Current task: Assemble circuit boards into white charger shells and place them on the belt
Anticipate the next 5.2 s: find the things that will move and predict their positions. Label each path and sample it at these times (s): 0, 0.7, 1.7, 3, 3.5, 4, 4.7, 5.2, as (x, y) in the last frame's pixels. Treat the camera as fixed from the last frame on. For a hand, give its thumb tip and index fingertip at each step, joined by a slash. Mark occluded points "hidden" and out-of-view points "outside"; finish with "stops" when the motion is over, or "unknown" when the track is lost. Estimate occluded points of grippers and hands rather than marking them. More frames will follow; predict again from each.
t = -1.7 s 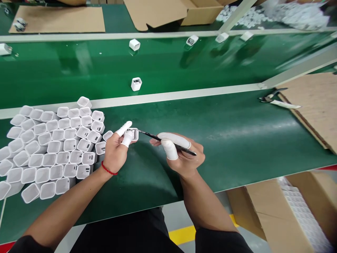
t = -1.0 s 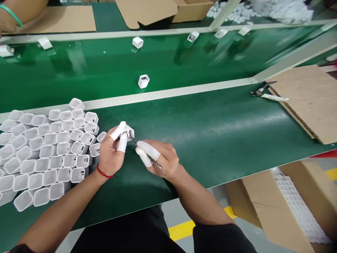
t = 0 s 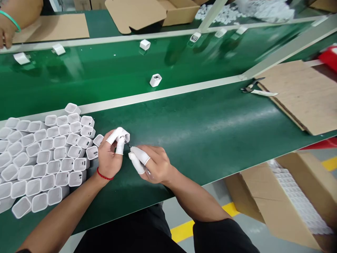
black tweezers: (140, 160) (140, 164) (144, 137) (146, 137) (138, 130) (142, 132) (141, 139) (136, 103)
white charger shell with circuit board: (124, 136) (124, 136) (122, 148) (129, 148) (146, 143) (145, 152) (104, 146) (115, 104)
left hand: (123, 138)/(123, 130) (123, 139)/(124, 131) (128, 130)/(130, 145) (135, 148)/(134, 135) unknown
right hand: (135, 156)/(131, 152) (135, 161)/(131, 157) (132, 136)/(141, 150) (137, 143)/(127, 137) (124, 137)/(126, 138) (131, 141)/(126, 138) (123, 145)/(125, 128) (119, 105)/(125, 102)

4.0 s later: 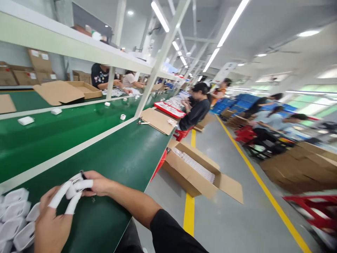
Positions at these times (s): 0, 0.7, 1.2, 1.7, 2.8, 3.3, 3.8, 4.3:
black tweezers: (83, 176) (83, 181) (78, 155) hidden (84, 166) (84, 168) (36, 164) hidden
white charger shell with circuit board: (75, 186) (45, 202) (57, 162) (46, 156) (64, 142) stops
white charger shell: (40, 213) (40, 213) (40, 213) (40, 213) (72, 190) (96, 202) (98, 203) (98, 204)
white charger shell: outside outside outside outside outside outside outside (8, 188)
right hand: (74, 187)/(72, 188) (67, 195)/(70, 179) (62, 161)/(69, 157) (52, 156)/(56, 145) (81, 169)/(80, 165) (81, 170)/(80, 165) (29, 168)/(27, 163) outside

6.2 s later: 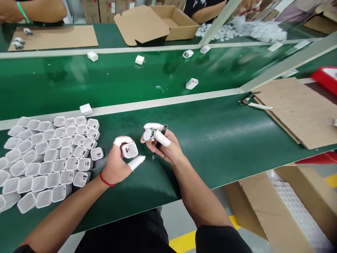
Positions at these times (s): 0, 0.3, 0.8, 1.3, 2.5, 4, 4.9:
black tweezers: (161, 138) (163, 140) (163, 139) (165, 142) (155, 155) (147, 147) (160, 142)
white charger shell: (130, 150) (133, 150) (133, 150) (131, 147) (133, 148) (137, 150) (130, 144)
small circuit board: (149, 134) (144, 138) (143, 138) (142, 137) (132, 147) (131, 148) (124, 143)
left hand: (141, 157)/(131, 143) (141, 156)/(134, 143) (139, 155)/(138, 139) (139, 151)/(134, 138) (135, 152)/(136, 137) (139, 153)/(140, 141) (135, 148)/(131, 136)
right hand: (154, 132)/(145, 128) (149, 142)/(149, 128) (148, 140)/(147, 128) (146, 143)/(149, 128) (136, 156)/(136, 144) (132, 153)/(132, 143) (156, 129)/(146, 129)

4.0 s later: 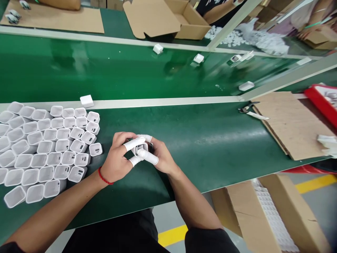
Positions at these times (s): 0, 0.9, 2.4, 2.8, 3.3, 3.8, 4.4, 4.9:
black tweezers: (151, 147) (165, 143) (154, 155) (151, 157) (147, 160) (146, 161) (155, 161) (152, 162)
white charger shell: (140, 148) (132, 142) (132, 139) stops
small circuit board: (140, 148) (132, 141) (133, 139) (133, 140) hidden hidden hidden hidden
left hand: (142, 152)/(144, 140) (137, 146)/(135, 133) (132, 140)/(133, 131) (130, 141)/(133, 133) (130, 140)/(131, 130) (130, 141)/(133, 132) (130, 140)/(131, 131) (129, 139)/(130, 130)
right hand: (135, 152)/(134, 141) (163, 128)/(151, 127) (146, 151)/(142, 145) (145, 153)/(138, 147) (144, 157)/(135, 149) (144, 158)/(135, 153) (149, 155)/(144, 151) (147, 157)/(143, 152)

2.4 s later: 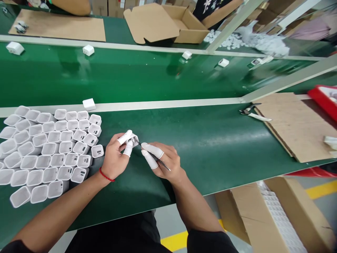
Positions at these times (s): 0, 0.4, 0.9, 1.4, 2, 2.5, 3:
black tweezers: (155, 157) (152, 159) (148, 162) (146, 163) (155, 162) (152, 163) hidden
left hand: (133, 142)/(133, 133) (131, 143)/(134, 135) (131, 142)/(132, 133) (131, 143)/(134, 135) (131, 141)/(132, 133) (130, 141)/(131, 132) (139, 139)/(137, 133)
right hand: (147, 153)/(142, 147) (145, 154)/(139, 148) (145, 158)/(136, 150) (145, 160)/(136, 154) (150, 157)/(145, 152) (147, 159)/(143, 154) unknown

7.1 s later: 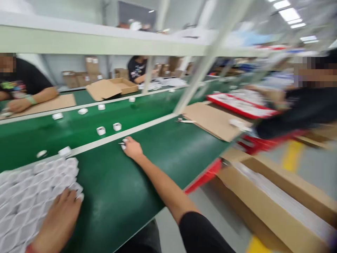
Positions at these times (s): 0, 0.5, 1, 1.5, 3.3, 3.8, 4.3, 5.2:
black tweezers: (122, 143) (123, 146) (123, 146) (123, 146) hidden (116, 155) (117, 157) (116, 161)
white charger shell: hidden hidden hidden (123, 192) (99, 197) (103, 180) (97, 171) (96, 173)
small circuit board: (42, 153) (42, 153) (42, 153) (42, 153) hidden (80, 161) (73, 161) (68, 164)
left hand: (66, 214)/(79, 202) (69, 203)/(74, 197) unknown

